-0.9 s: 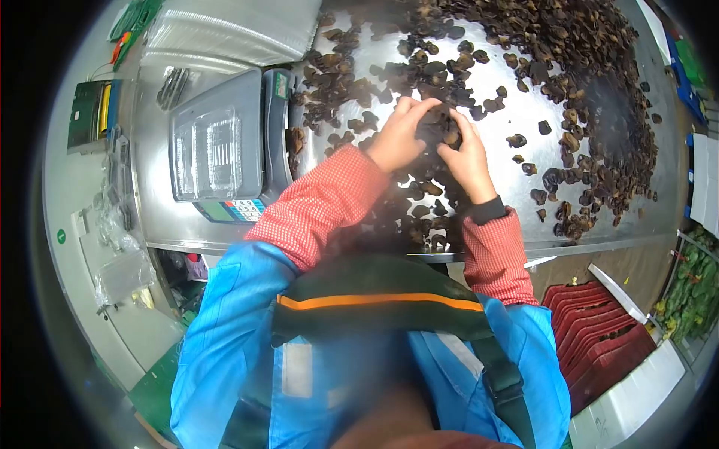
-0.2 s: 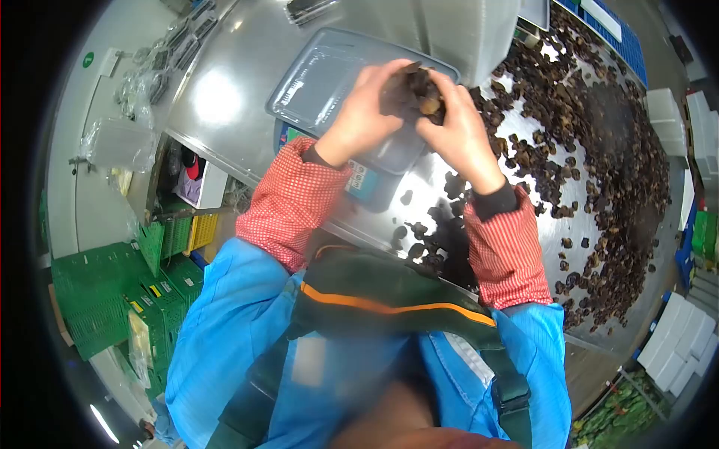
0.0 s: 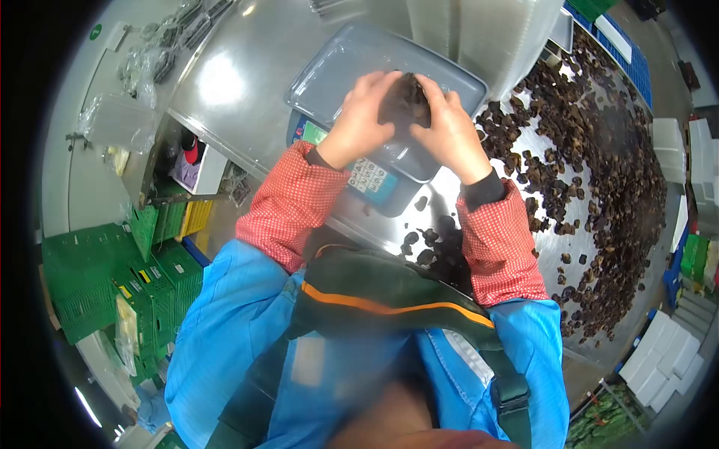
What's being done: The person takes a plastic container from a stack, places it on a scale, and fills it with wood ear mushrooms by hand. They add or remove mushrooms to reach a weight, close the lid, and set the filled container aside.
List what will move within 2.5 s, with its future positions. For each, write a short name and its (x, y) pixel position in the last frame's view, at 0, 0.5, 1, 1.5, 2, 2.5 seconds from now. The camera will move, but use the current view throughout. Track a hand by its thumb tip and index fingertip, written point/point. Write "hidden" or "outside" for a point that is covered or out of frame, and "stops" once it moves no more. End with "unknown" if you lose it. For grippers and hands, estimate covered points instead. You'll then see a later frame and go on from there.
clear hinged plastic container: (376, 95) (376, 95) (376, 95) (376, 95) (376, 95) (396, 99)
large handful of wood ear mushrooms: (406, 102) (388, 106) (388, 106) (388, 106) (388, 106) (392, 96)
small handful of wood ear mushrooms: hidden (477, 157) (507, 170) (401, 79) hidden hidden
left hand: (388, 123)/(399, 73) (328, 102)/(320, 78) (293, 107)/(294, 101) (296, 95)/(302, 95) (294, 79)/(306, 83) (375, 145)/(368, 110)
right hand: (420, 127)/(424, 78) (475, 146)/(480, 129) (506, 167)/(509, 172) (398, 63)/(417, 68) (504, 94)/(495, 99) (454, 93)/(453, 94)

